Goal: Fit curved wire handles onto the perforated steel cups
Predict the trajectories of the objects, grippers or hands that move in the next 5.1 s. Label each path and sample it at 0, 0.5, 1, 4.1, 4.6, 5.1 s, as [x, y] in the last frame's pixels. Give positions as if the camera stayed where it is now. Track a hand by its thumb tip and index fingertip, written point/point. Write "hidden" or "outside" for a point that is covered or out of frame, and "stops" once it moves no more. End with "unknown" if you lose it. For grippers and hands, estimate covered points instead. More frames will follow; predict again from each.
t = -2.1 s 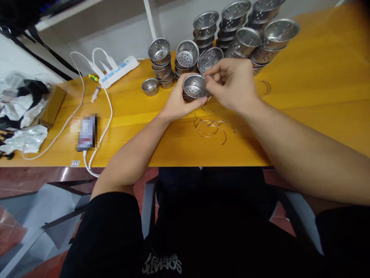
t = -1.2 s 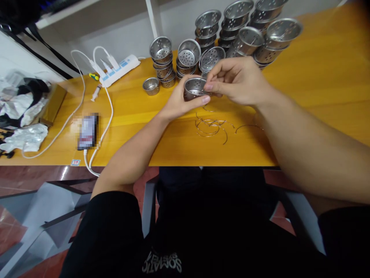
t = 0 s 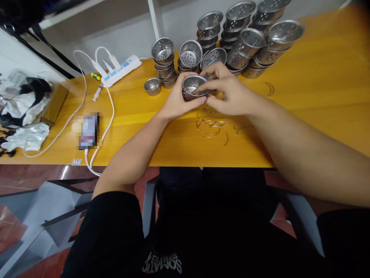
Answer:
perforated steel cup: [194, 87] [137, 55] [147, 77] stops
left hand: [204, 98]/[199, 72] [152, 58]/[155, 53] [152, 71]/[150, 80] [144, 71]/[138, 69] [154, 59]/[146, 49] [214, 106]/[206, 59]
right hand: [196, 101]/[192, 97] [243, 46]/[232, 43] [240, 48]/[233, 54] unknown

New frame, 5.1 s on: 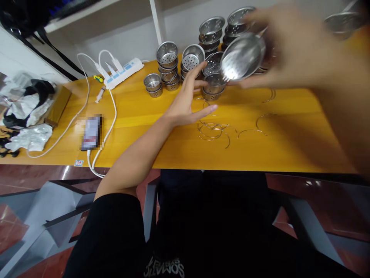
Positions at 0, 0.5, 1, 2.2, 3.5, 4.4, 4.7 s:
perforated steel cup: [243, 57] [200, 92] [188, 84] [195, 87] [196, 90] [188, 88] [193, 86]
curved wire handle: hidden hidden hidden [203, 111] [211, 113] [212, 88] [211, 83]
left hand: [216, 109]/[208, 63] [207, 104]/[203, 83] [189, 85]/[190, 78] [199, 101]/[193, 78] [201, 105]/[194, 82] [200, 99]/[190, 76] [201, 101]/[194, 73]
right hand: [233, 84]/[237, 25] [205, 105]/[202, 91] [217, 98]/[213, 98] [214, 112]/[210, 113] [218, 118]/[220, 115] [211, 94]/[209, 89] [206, 86]/[209, 85]

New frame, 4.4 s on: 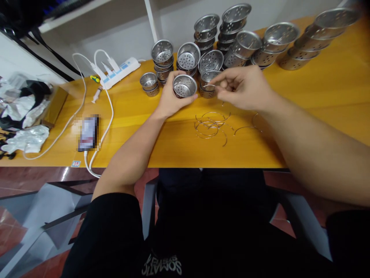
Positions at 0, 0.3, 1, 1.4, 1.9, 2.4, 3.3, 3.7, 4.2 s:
perforated steel cup: [184, 86] [190, 85] [199, 92] [197, 92] [197, 92] [197, 92] [194, 90] [164, 65] [139, 69]
curved wire handle: [208, 86] [207, 81] [206, 84] [203, 91] [199, 96] [199, 97] [195, 96] hidden hidden
left hand: [196, 98]/[186, 75] [198, 100]/[190, 72] [207, 107]/[198, 73] [203, 101]/[201, 80] [204, 103]/[201, 77] [204, 101]/[200, 76] [199, 104]/[196, 74] [174, 78]/[153, 46] [143, 67]/[140, 64]
right hand: [207, 92]/[205, 87] [201, 84]/[205, 83] [197, 85]/[207, 85] [200, 85]/[202, 89] [198, 99]/[209, 89] [202, 92]/[204, 89] [198, 104]/[195, 98] [214, 80]/[210, 66] [214, 79]/[210, 72]

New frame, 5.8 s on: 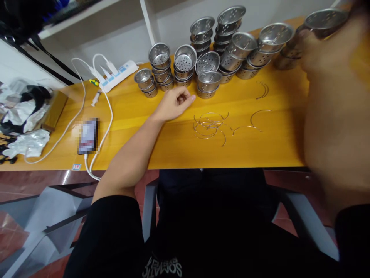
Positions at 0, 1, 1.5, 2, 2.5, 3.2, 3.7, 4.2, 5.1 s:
curved wire handle: hidden hidden hidden [200, 117] [203, 118] [207, 88] [217, 82] [218, 82] [211, 78]
left hand: [195, 97]/[187, 103] [199, 100]/[193, 74] [197, 98]/[188, 80] [199, 102]/[190, 76] [193, 102]/[184, 71] [192, 104]/[187, 76] [193, 99]/[186, 70] [198, 99]/[191, 70] [200, 102]/[192, 72]

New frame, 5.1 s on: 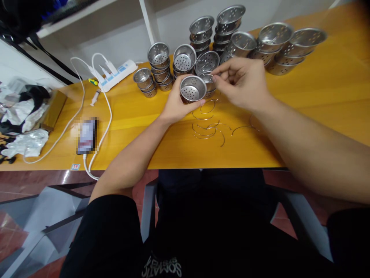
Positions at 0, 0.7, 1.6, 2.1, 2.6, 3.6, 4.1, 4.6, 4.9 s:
perforated steel cup: [193, 89] [194, 87] [198, 93] [199, 93] [199, 93] [198, 93] [195, 91] [195, 91] [181, 77]
curved wire handle: [210, 78] [211, 78] [202, 91] [201, 92] [200, 92] [198, 98] [196, 96] [195, 97] hidden
left hand: [199, 102]/[192, 72] [200, 98]/[194, 68] [205, 108]/[194, 78] [210, 107]/[198, 75] [210, 106]/[198, 78] [206, 106]/[201, 80] [203, 102]/[195, 77] [201, 103]/[198, 72] [190, 92]/[175, 54]
right hand: [202, 80]/[207, 79] [204, 80]/[209, 77] [200, 87]/[202, 87] [195, 90]/[202, 88] [196, 89]/[201, 84] [195, 103]/[208, 94] [201, 92]/[203, 91] [196, 108]/[197, 101] [208, 85]/[205, 70]

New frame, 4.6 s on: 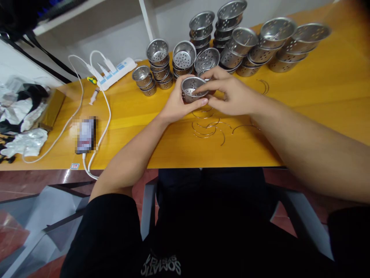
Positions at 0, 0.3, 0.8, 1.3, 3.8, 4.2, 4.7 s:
perforated steel cup: [194, 90] [181, 75] [130, 62] [138, 68] stops
perforated steel cup: [311, 35] [311, 35] [311, 35] [311, 35] [247, 43] [197, 89] [188, 94]
left hand: [201, 102]/[198, 70] [189, 91]/[174, 51] [141, 75]/[141, 68] [160, 82]/[149, 87] [192, 94]/[189, 73] [201, 108]/[197, 80] [195, 108]/[190, 86]
right hand: [196, 107]/[197, 99] [208, 83]/[205, 67] [211, 78]/[210, 68] [214, 74]/[205, 70] [220, 68]/[246, 21] [198, 108]/[194, 68] [207, 108]/[208, 106]

